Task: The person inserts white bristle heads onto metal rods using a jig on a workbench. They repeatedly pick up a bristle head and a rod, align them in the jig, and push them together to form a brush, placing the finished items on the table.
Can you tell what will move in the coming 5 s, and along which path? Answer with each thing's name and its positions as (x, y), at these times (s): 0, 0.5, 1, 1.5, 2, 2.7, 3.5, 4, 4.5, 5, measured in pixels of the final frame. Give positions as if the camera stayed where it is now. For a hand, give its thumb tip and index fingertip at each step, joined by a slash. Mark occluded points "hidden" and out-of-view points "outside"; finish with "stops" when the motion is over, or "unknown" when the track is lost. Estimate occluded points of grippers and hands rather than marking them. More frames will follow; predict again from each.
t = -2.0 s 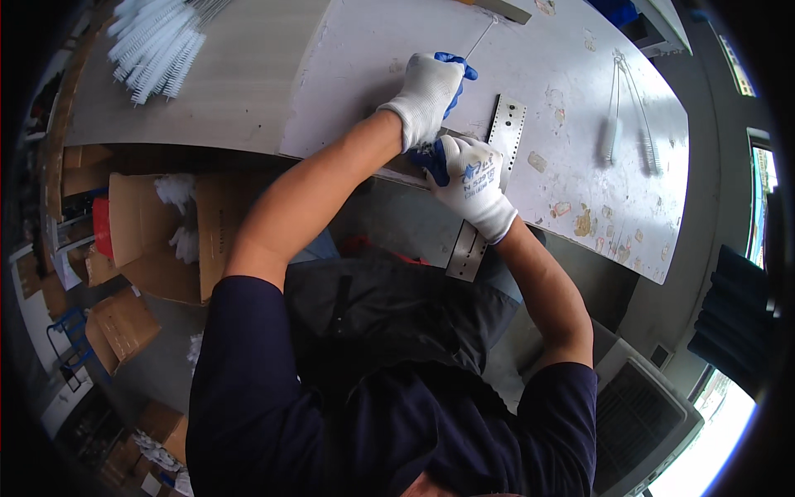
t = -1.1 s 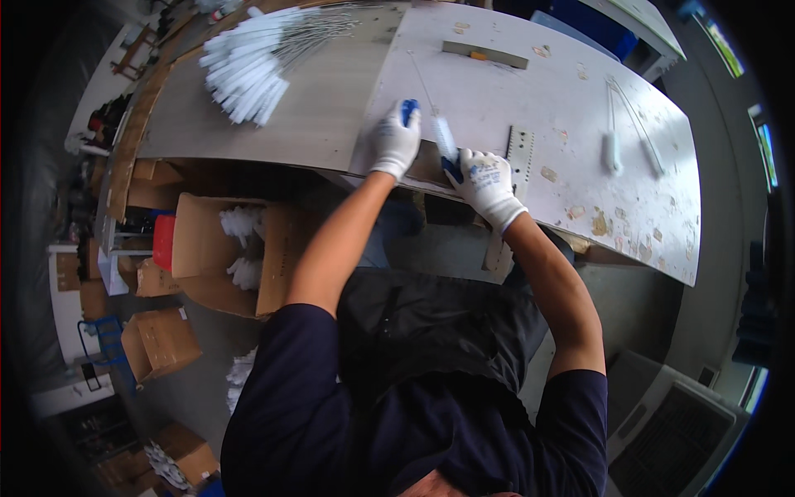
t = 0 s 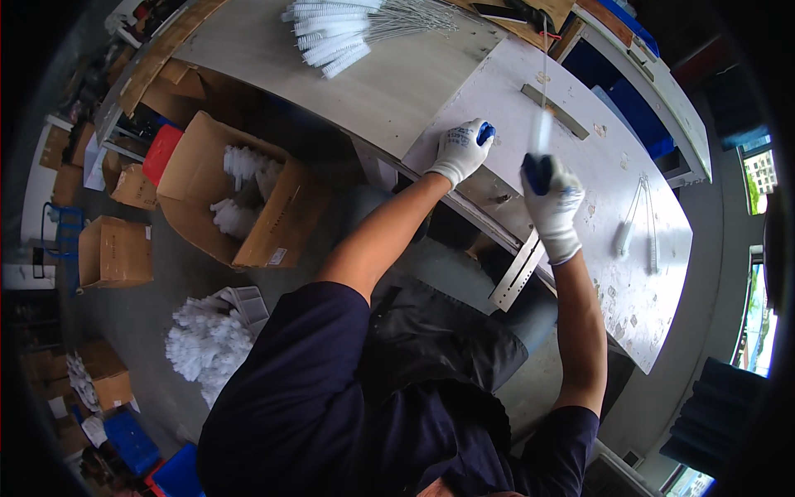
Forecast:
white bristle brush with wire handle: (543, 114) (633, 223) (642, 233) stops
white bristle brush with wire handle: hidden hidden hidden (343, 50) (391, 85) (525, 150) (528, 155) (535, 153) stops
left hand: (492, 135)/(485, 126) (490, 134)/(485, 125) (494, 137)/(486, 135) (360, 47)/(354, 33) (401, 73)/(406, 79) (532, 139)/(537, 141) (535, 151)/(539, 151) (535, 154)/(539, 154) (541, 154)/(534, 153) (535, 159)/(521, 148)
right hand: (522, 167)/(539, 168) (611, 237)/(619, 247) (580, 214)/(598, 203) (490, 204)/(510, 180) (498, 201)/(521, 180) (503, 208)/(517, 199) (503, 207)/(523, 193) (506, 209)/(511, 187) (510, 207)/(508, 182) (508, 210)/(509, 192)

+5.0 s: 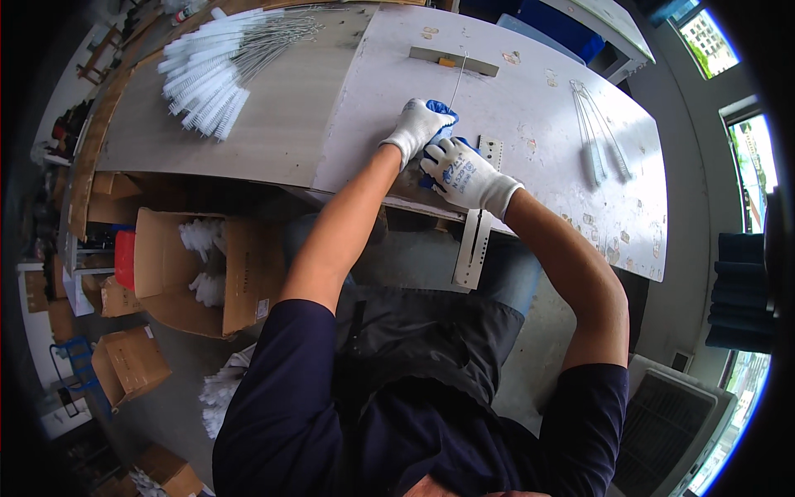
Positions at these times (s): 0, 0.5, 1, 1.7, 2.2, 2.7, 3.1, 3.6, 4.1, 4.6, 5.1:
white bristle brush with wire handle: (447, 118) (483, 153) (452, 243) (398, 218) (374, 219) (384, 161) (438, 139) (407, 133) (506, 121) (594, 151) (587, 153)
left hand: (449, 119)/(431, 114) (456, 112)/(456, 116) (451, 222)/(464, 225) (394, 217)/(396, 234) (360, 255)/(365, 235) (367, 141)/(380, 136) (445, 121)/(452, 132) (394, 111)/(401, 118) (394, 116)/(397, 119) (406, 113)/(401, 116) (359, 99)/(348, 84)
right hand: (438, 185)/(431, 167) (438, 184)/(441, 177) (424, 188)/(434, 188) (447, 200)/(451, 181) (428, 195)/(438, 188) (432, 190)/(442, 181) (440, 192)/(439, 185) (415, 186)/(433, 178) (500, 167)/(506, 161) (597, 183)/(612, 181) (471, 176)/(470, 158)

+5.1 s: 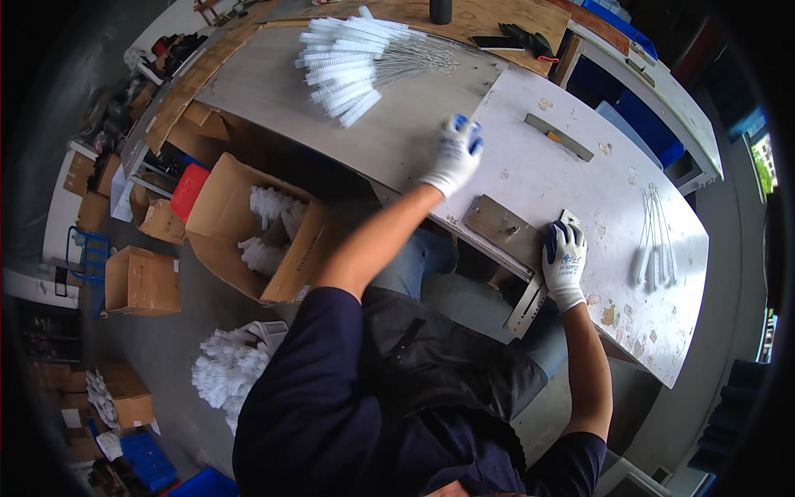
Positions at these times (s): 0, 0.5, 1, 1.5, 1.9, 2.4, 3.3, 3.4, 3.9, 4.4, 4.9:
white bristle brush with wire handle: hidden (405, 111) (501, 157) (530, 176) (533, 173) (539, 179) (542, 182) (541, 182) (546, 189) (560, 237) (515, 292)
white bristle brush with wire handle: (374, 97) (374, 97) (374, 97) (374, 97) (374, 97) (374, 97) (374, 97) (374, 97) (374, 97) (398, 107) (347, 108)
left hand: (480, 143)/(475, 127) (406, 113)/(401, 109) (498, 168)/(508, 160) (528, 180)/(540, 181) (529, 177)/(541, 176) (537, 181)/(549, 180) (536, 189)/(548, 186) (536, 189)/(547, 186) (543, 195)/(549, 194) (422, 119)/(425, 109) (519, 288)/(518, 295)
right hand: (548, 243)/(552, 227) (550, 242)/(555, 228) (544, 232)/(548, 225) (525, 216)/(527, 212) (525, 220)/(529, 216) (529, 217)/(531, 218) (522, 251)/(522, 221) (521, 241)/(518, 217) (515, 235)/(520, 224) (514, 240)/(515, 233) (514, 238)/(516, 239)

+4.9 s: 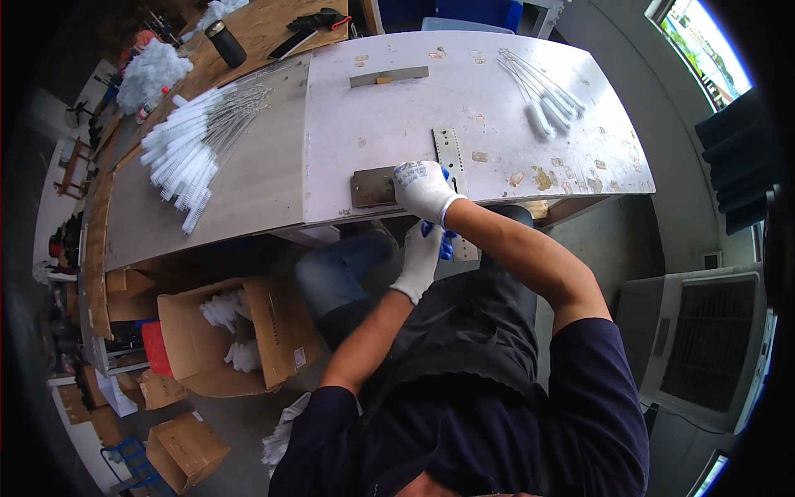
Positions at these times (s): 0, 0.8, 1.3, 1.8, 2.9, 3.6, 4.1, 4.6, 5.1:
white bristle brush with wire handle: (441, 226) (389, 223) (380, 218) (370, 222) (392, 137) (368, 157) (403, 110) (532, 111) (536, 109)
white bristle brush with wire handle: (204, 198) (204, 198) (204, 198) (204, 198) (204, 198) (209, 206) (256, 194) (256, 197) (250, 209)
left hand: (441, 221)/(447, 227) (388, 225)/(399, 236) (374, 223)/(377, 233) (373, 250)/(365, 227) (395, 118)/(398, 126) (232, 185)/(223, 181) (277, 161)/(271, 157) (277, 160)/(271, 158) (269, 195)/(262, 184)
right hand: (403, 186)/(407, 185) (408, 201)/(414, 185) (413, 204)/(420, 179) (410, 199)/(415, 181) (400, 190)/(411, 178) (397, 193)/(402, 174) (410, 149)/(423, 154) (545, 132)/(556, 125) (488, 180)/(493, 170)

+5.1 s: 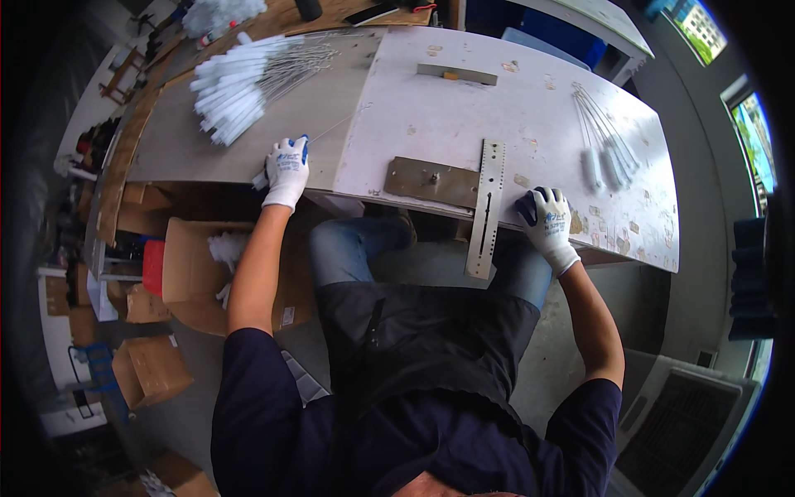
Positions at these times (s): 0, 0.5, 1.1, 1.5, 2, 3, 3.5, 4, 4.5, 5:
white bristle brush with wire handle: (283, 163) (406, 126) (441, 116) (436, 119) (441, 114) (486, 150) (462, 236) (417, 234) (396, 209) (382, 174)
left hand: (306, 154)/(303, 142) (415, 107)/(424, 104) (446, 107)/(455, 105) (444, 109)/(452, 107) (448, 113)/(457, 113) (452, 108)/(455, 105) (457, 215)/(469, 218) (418, 213)/(422, 225) (398, 209)/(402, 213) (375, 179)/(386, 173)
right hand: (523, 205)/(530, 197) (429, 175)/(440, 165) (447, 156)/(450, 159) (455, 171)/(458, 156) (447, 176)/(434, 158) (445, 186)/(450, 183) (441, 187)/(442, 186) (426, 179)/(442, 189) (448, 197)/(452, 184) (436, 193)/(448, 182)

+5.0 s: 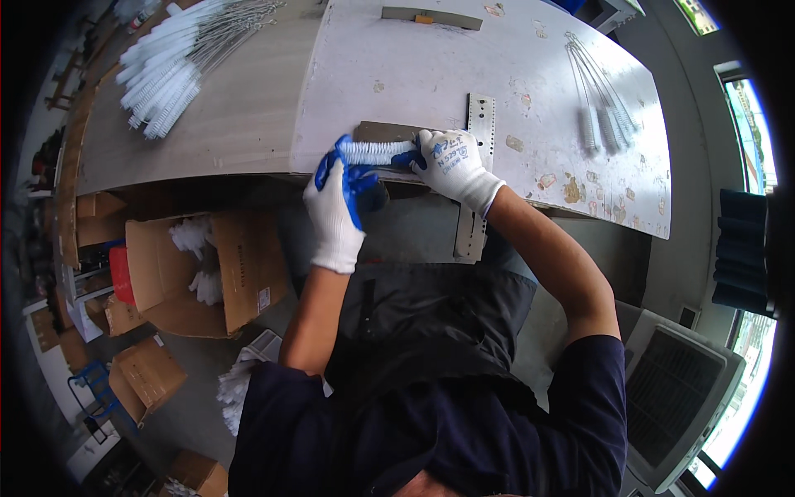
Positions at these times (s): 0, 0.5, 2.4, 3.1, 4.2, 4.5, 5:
white bristle brush with wire handle: (348, 153) (393, 106) (392, 93) (596, 107) (592, 118) stops
white bristle brush with wire handle: hidden hidden (189, 74) (212, 43) (392, 71) (400, 77) (414, 79)
left hand: (338, 156)/(351, 145) (394, 76)/(408, 79) (203, 71)/(184, 66) (220, 47)/(216, 40) (391, 62)/(402, 61) (400, 67)/(414, 70) (417, 69)/(431, 74)
right hand: (413, 162)/(426, 148) (421, 166)/(432, 153) (416, 146)/(426, 128) (586, 138)/(606, 123) (404, 121)/(415, 124) (419, 121)/(418, 119) (424, 125)/(427, 119)

